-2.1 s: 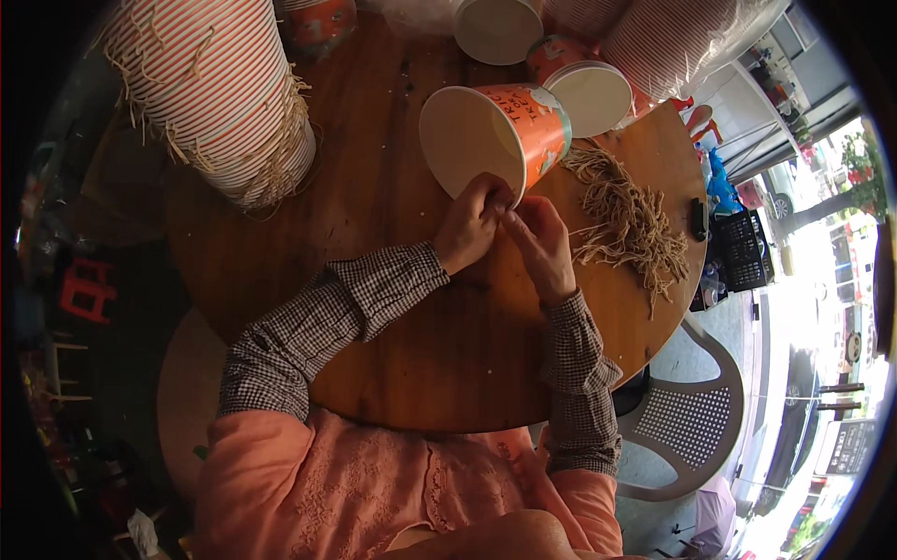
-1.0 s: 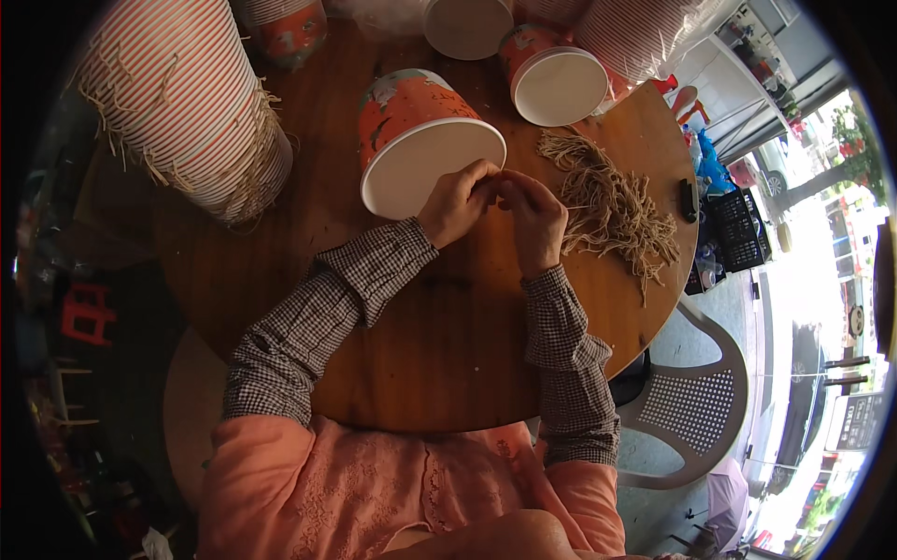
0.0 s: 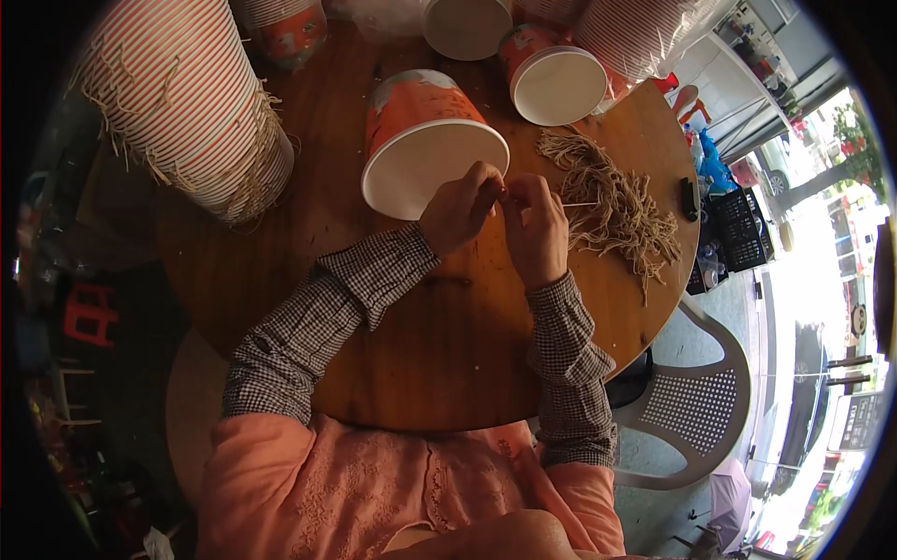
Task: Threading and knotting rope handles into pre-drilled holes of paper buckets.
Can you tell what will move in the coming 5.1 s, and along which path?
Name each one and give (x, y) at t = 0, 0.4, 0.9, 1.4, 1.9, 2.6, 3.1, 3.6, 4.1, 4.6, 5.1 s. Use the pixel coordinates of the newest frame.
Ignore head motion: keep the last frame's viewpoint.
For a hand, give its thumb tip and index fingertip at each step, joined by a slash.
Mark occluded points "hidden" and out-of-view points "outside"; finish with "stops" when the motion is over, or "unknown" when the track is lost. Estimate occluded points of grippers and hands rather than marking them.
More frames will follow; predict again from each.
orange paper bucket: (432, 143) (414, 125) (408, 121) (446, 134) (443, 130) (435, 131) (432, 131) (454, 132) (440, 130) (457, 129) (465, 132)
tan twine piece: (566, 206) (499, 254) (489, 252) (494, 237) (495, 233) (496, 233) (499, 238) stops
left hand: (504, 187)/(499, 185) (479, 164)/(476, 164) (482, 169)/(478, 165) (501, 198)/(503, 193) (499, 190)/(500, 187) (498, 190)/(497, 184) (492, 172)/(498, 184) (506, 203)/(510, 199) (504, 190)/(506, 193) (499, 184)/(499, 183) (501, 194)/(503, 186)
right hand: (507, 192)/(516, 184) (522, 195)/(531, 185) (493, 210)/(495, 208) (513, 193)/(512, 189) (509, 195)/(506, 192) (519, 190)/(513, 188) (517, 199)/(520, 192) stops

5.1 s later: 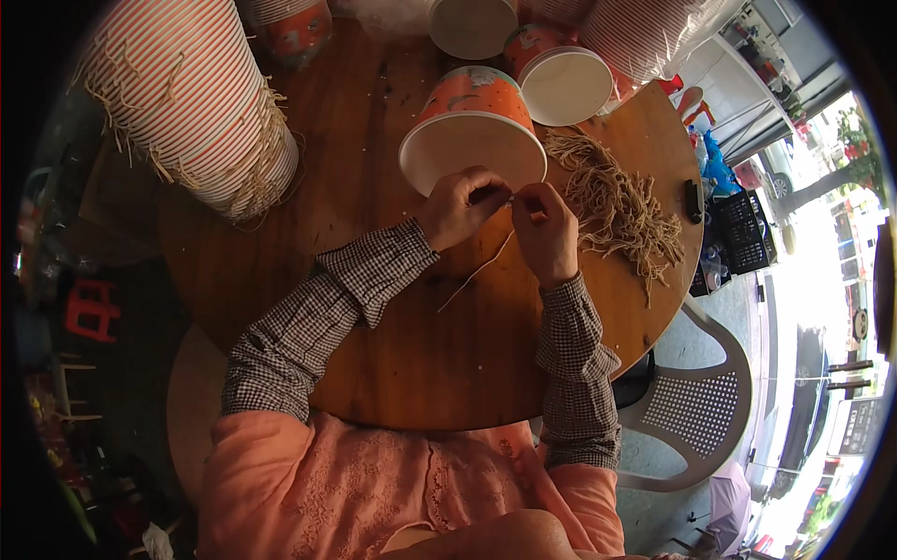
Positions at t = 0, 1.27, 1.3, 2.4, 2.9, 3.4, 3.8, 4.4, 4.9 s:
orange paper bucket: (472, 132) (479, 132) (479, 132) (532, 138) (524, 125) (454, 122) (463, 111) stops
tan twine piece: (509, 237) (509, 229) (509, 229) (503, 238) (564, 214) (548, 126) (519, 178) (500, 185) (492, 178)
left hand: (507, 194)/(510, 186) (502, 188)/(505, 189) (501, 188)/(504, 188) (513, 212)/(515, 202) (506, 196)/(508, 189) (423, 135)/(440, 122) (447, 216)/(462, 225) (461, 226)/(465, 234) (498, 237)/(497, 214)
right hand: (520, 200)/(522, 196) (533, 192)/(533, 188) (534, 192)/(535, 189) (531, 204)/(535, 193) (606, 222)/(620, 212) (621, 166)/(622, 134) (571, 183)/(566, 174) (527, 199)/(521, 192) (518, 209)/(510, 204)

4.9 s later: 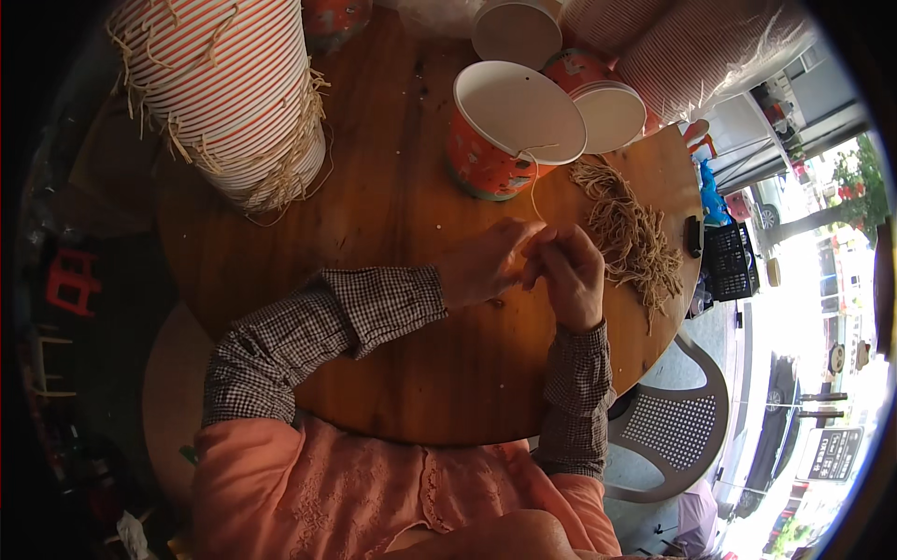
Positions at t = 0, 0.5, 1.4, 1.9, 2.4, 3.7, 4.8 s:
orange paper bucket: (512, 129) (512, 129) (512, 129) (512, 129) (514, 128) (487, 186) (472, 181)
tan twine piece: (534, 203) (520, 205) (534, 200) (537, 201) (540, 197) (554, 167) (527, 170)
left hand: (532, 262)/(533, 239) (515, 253)/(513, 243) (507, 225)/(486, 248) (501, 237)/(499, 232) (508, 212)/(536, 194) (451, 252)/(455, 189) (466, 233)/(494, 213)
right hand: (557, 238)/(550, 232) (550, 234)/(541, 225) (520, 243)/(515, 242) (515, 247)/(512, 248) (516, 232)/(512, 227) (602, 225)/(592, 215) (517, 237)/(508, 236)

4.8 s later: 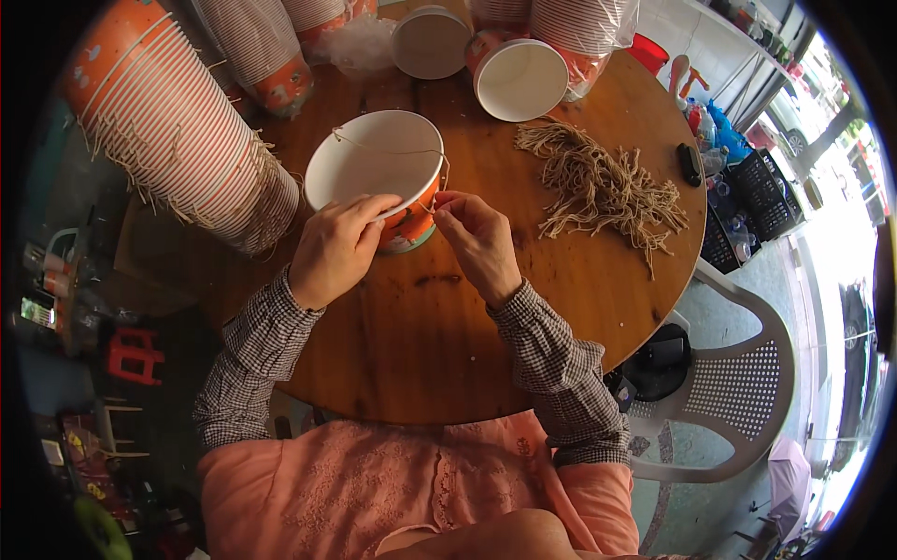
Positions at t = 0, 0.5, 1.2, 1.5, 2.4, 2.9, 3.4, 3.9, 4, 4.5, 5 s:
orange paper bucket: (378, 178) (375, 180) (381, 178) (383, 180) (376, 197) (365, 215) (355, 231) (333, 267) (326, 269) (340, 256) (368, 264)
tan twine piece: (432, 153) (428, 152) (435, 157) (434, 158) (408, 183) (398, 199) (355, 217) (332, 258) (325, 262) (337, 251) (386, 216)
left hand: (379, 219)/(395, 195) (382, 222)/(399, 197) (399, 206)/(408, 188) (413, 205)/(421, 203) (398, 166)/(401, 166) (388, 200)/(389, 155) (365, 257)/(361, 241) (314, 281)/(327, 290) (305, 280)/(322, 293) (337, 268)/(341, 271) (348, 284)/(364, 281)
right hand: (441, 212)/(441, 215) (439, 211)/(438, 209) (435, 207)/(437, 207) (431, 214)/(438, 212) (434, 203)/(438, 179) (420, 208)/(411, 182) (428, 246)/(425, 236) (372, 320)/(356, 311) (370, 323)/(352, 315) (422, 314)/(396, 302) (368, 306)/(340, 288)

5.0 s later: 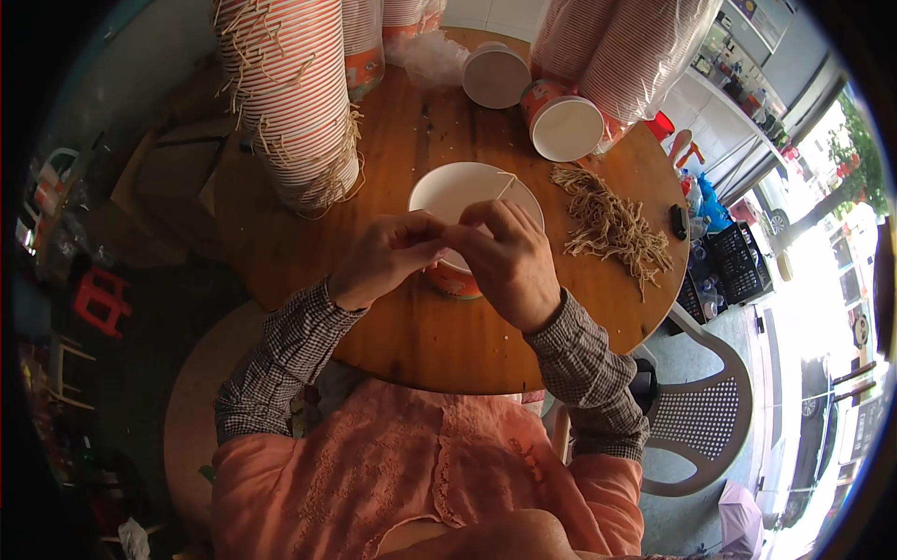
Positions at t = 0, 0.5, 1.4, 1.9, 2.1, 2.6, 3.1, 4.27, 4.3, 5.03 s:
orange paper bucket: (471, 227) (471, 224) (476, 222) (477, 222) (477, 222) (478, 224) (481, 222) (483, 233) (483, 233) (495, 238)
tan twine piece: (502, 193) (496, 196) (500, 201) (497, 202) (495, 206) (481, 219) (479, 222) (514, 227) (515, 229) (521, 251)
left hand: (450, 239)/(457, 242) (439, 226)/(449, 231) (446, 224)/(451, 219) (444, 220)/(456, 226) (447, 226)/(459, 228) (432, 224)/(437, 220) (456, 232)/(454, 223) (436, 250)/(434, 246) (438, 251)/(436, 247) (452, 267)/(450, 262)
right hand: (464, 260)/(455, 236) (461, 235)/(452, 221) (470, 231)/(471, 224) (471, 236)/(473, 224) (475, 238)/(476, 227) (490, 242)/(496, 238) (497, 227)/(495, 222) (549, 220)/(553, 220) (553, 222)/(557, 222) (547, 235)/(538, 221)

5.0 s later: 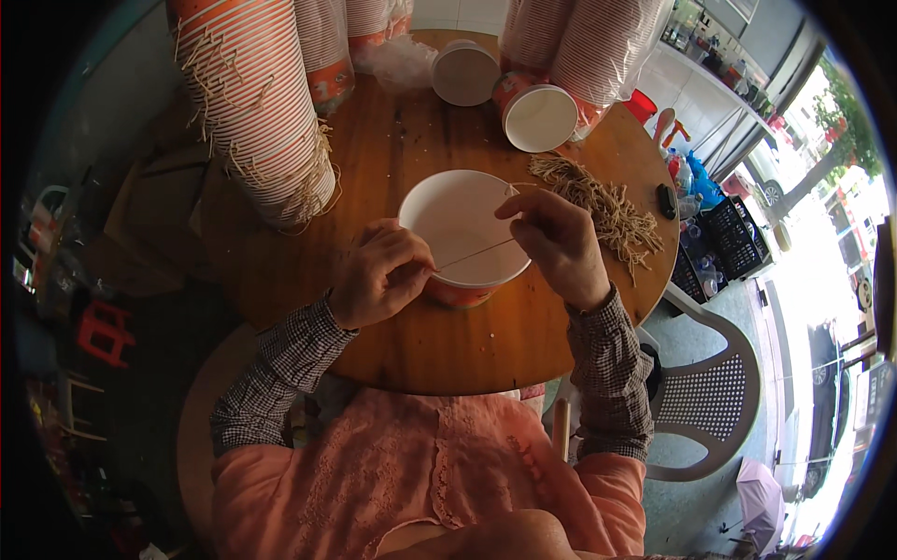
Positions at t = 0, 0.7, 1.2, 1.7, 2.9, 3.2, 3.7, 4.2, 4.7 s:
orange paper bucket: (465, 237) (476, 233) (458, 186) hidden hidden hidden hidden hidden hidden
tan twine piece: (493, 246) (543, 231) hidden hidden hidden hidden hidden hidden hidden
left hand: (427, 269)/(425, 264) (439, 265)/(434, 253) (440, 206)/(436, 203) unknown
right hand: (517, 227)/(506, 215) (504, 321)/(499, 292) (500, 318)/(493, 302) (517, 309)/(510, 295) (578, 197)/(578, 196) (559, 191)/(558, 186) (573, 172)/(570, 168) (534, 196)/(534, 193) (525, 201)/(527, 199)

